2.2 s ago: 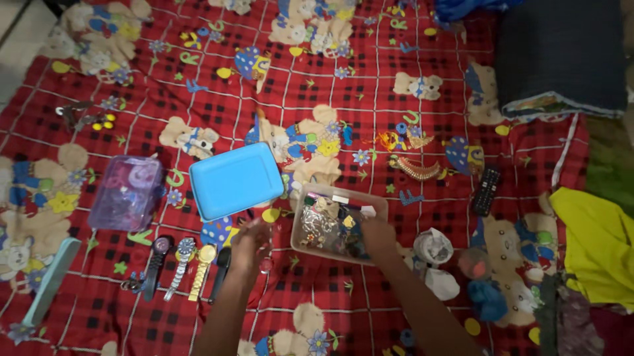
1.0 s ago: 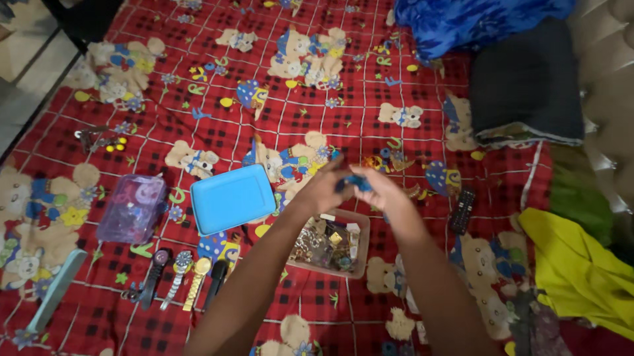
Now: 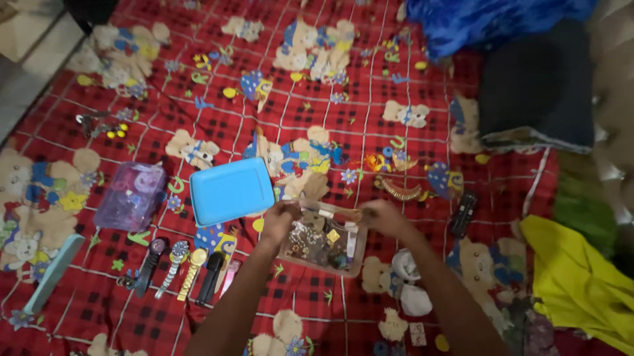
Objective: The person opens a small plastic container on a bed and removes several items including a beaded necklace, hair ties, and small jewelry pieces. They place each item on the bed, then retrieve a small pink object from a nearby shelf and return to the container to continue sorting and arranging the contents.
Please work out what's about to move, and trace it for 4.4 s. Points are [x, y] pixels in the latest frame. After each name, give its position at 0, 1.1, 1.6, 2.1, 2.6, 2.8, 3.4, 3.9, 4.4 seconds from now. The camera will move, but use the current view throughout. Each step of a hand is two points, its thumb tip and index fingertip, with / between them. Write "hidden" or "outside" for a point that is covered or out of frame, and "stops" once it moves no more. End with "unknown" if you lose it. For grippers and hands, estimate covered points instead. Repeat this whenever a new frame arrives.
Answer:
small round teal-topped trinket: hidden hidden hidden [302, 209] [302, 209] hidden hidden hidden [360, 226]
yellow and orange hair ties: [347, 214] [342, 153] [318, 155] stops
left hand: [295, 208]/[299, 205] [328, 139]/[340, 139] [286, 177]/[287, 176] [269, 226]/[272, 220] [289, 234]/[285, 226] [278, 234]/[275, 225] [287, 233]/[280, 223] stops
right hand: [362, 219]/[357, 214] [363, 164]/[346, 147] [336, 219]/[334, 213] [324, 212]/[326, 212] [305, 217]/[306, 207] [301, 212]/[301, 204] [342, 223]/[341, 220] [331, 218]/[331, 212] [359, 215]/[354, 218]

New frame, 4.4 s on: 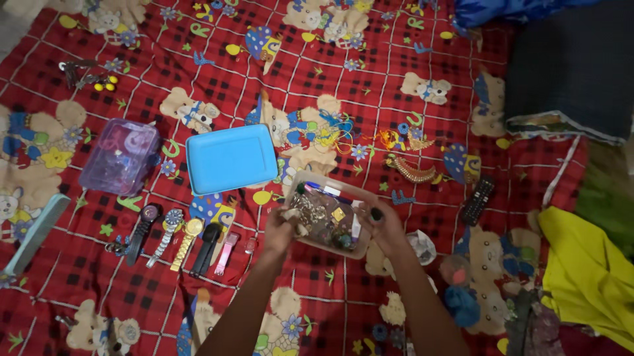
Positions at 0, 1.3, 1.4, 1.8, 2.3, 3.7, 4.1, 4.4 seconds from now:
small round teal-topped trinket: [375, 214] outside outside hidden outside outside hidden hidden
left hand: [296, 215]/[289, 204] outside outside outside outside outside unknown
right hand: [375, 202]/[369, 205] outside outside unknown

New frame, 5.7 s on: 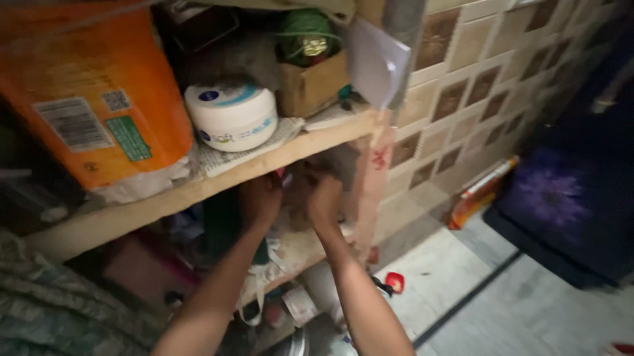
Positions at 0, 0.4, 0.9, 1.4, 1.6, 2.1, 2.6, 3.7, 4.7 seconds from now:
small pink comb: [280, 174] [326, 246] outside outside outside outside hidden hidden hidden
small round teal-topped trinket: hidden [384, 262] outside outside hidden hidden hidden hidden hidden
left hand: [278, 178]/[273, 179] [322, 238]/[322, 224] outside outside outside outside unknown
right hand: [307, 179]/[308, 169] [395, 269]/[404, 252] outside outside outside unknown

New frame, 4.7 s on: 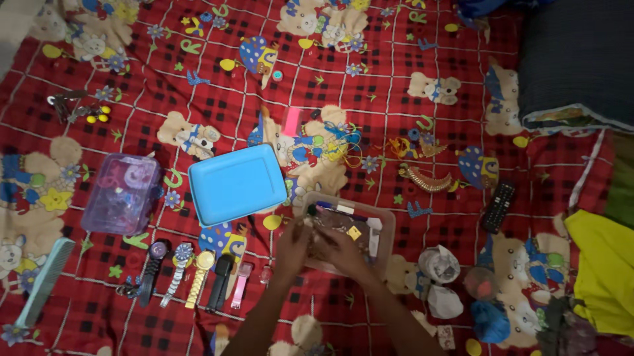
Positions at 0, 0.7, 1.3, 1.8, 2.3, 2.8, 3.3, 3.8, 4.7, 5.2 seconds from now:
white beaded necklace: [317, 237] [326, 240] [310, 236] [247, 213] [261, 217] [275, 223] [293, 219] [368, 224] [371, 226] [390, 212]
small metallic jewelry piece: hidden hidden hidden hidden hidden [379, 225] [386, 224] [392, 209] [418, 215] [431, 224]
left hand: [306, 230]/[303, 220] [305, 235]/[308, 223] [286, 211]/[297, 203] [248, 211]/[254, 185] [261, 214]/[267, 193] [275, 220]/[280, 199] [301, 229]/[306, 207] [365, 224]/[367, 220] [390, 217]/[390, 197] [405, 231]/[408, 216]
right hand: [323, 235]/[322, 231] [354, 230]/[349, 215] [364, 214]/[365, 205] [355, 239]/[348, 229] [366, 227]/[370, 222] [386, 218]/[383, 213] [407, 217]/[394, 210] [410, 207]/[400, 184] [518, 222]/[430, 163] [558, 247]/[441, 168]

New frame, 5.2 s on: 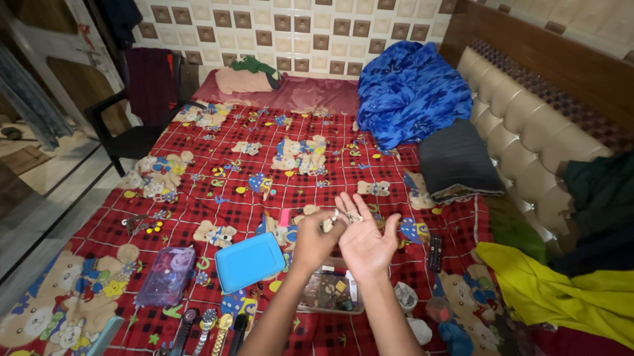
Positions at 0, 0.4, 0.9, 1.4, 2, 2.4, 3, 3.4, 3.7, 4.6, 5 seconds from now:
white beaded necklace: [336, 220] [327, 218] [323, 221] [325, 226] [322, 240] [321, 232] [331, 226] [331, 230] [342, 233] [322, 196] [326, 221]
small metallic jewelry piece: [354, 218] [348, 220] [344, 225] [373, 235] [368, 241] [371, 235] [406, 227] [420, 224] hidden hidden hidden
left hand: [342, 222]/[344, 217] [332, 209]/[336, 210] [326, 210]/[332, 215] [328, 217]/[332, 222] [325, 224]/[323, 230] [329, 224]/[330, 228] [341, 213]/[343, 216] [345, 219]/[346, 223] [356, 221]/[358, 221] [330, 187]/[332, 189] [327, 195]/[328, 199]
right hand: [402, 212]/[353, 192] [367, 216]/[355, 194] [351, 227]/[350, 211] [392, 227]/[376, 214] [371, 242]/[368, 231] [378, 242]/[379, 243] [401, 228]/[404, 228] [419, 224]/[422, 221] [380, 226]/[372, 227] [368, 232]/[365, 230] [376, 242]/[373, 240]

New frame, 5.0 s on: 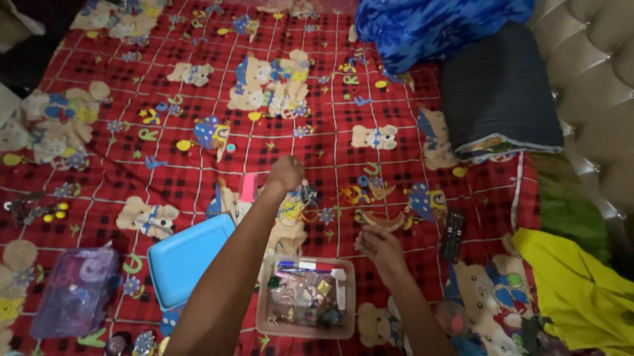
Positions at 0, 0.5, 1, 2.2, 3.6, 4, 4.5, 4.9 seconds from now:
white bow hair clip: hidden hidden [295, 272] [320, 234] stops
left hand: [302, 165]/[305, 169] [277, 261]/[277, 250] [289, 278]/[283, 263] [289, 271]/[293, 268] [248, 322]/[251, 309] [223, 339]/[225, 317] [264, 343]/[264, 334] [248, 339]/[251, 328]
right hand: [369, 233]/[365, 228] [326, 242]/[324, 238] [302, 279]/[299, 271] [342, 231]/[343, 227] [281, 315]/[281, 317] [286, 326]/[292, 320] [265, 351]/[264, 340] [307, 325]/[321, 303]

